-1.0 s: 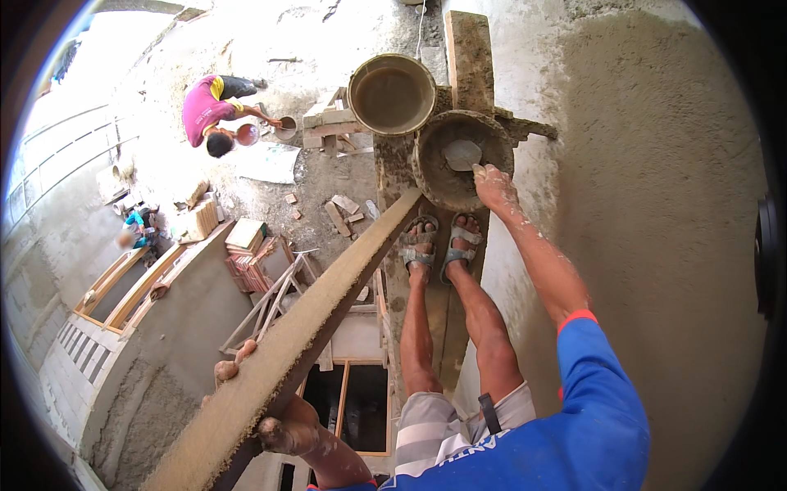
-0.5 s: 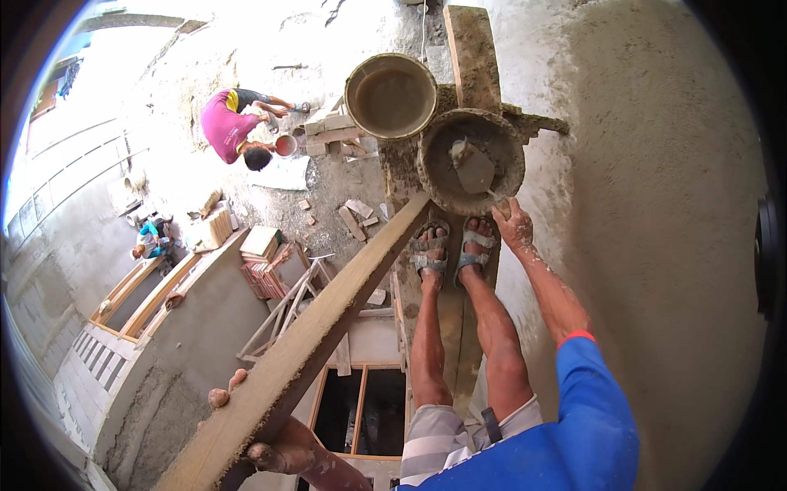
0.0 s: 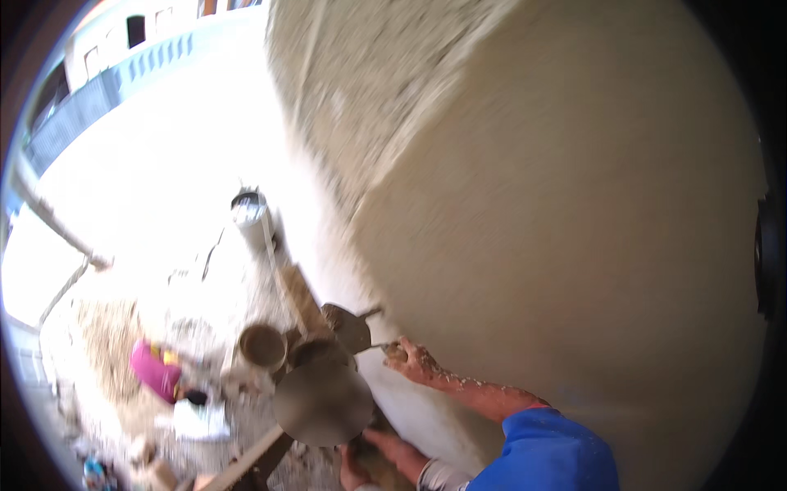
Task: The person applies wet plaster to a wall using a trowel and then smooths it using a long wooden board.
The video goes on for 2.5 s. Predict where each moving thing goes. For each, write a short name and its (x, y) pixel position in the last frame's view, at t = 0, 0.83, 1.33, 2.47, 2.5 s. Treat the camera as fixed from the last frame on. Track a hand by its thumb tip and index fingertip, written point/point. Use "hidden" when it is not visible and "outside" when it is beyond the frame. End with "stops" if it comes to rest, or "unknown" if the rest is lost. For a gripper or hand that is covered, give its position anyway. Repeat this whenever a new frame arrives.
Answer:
metal trowel: (357, 335) hidden (549, 178) (340, 370) (338, 373)
long wooden board: (252, 463) (195, 464) (194, 449) outside outside
left hand: (261, 446)/(241, 442) (257, 427)/(241, 417) (268, 408)/(254, 398) outside outside

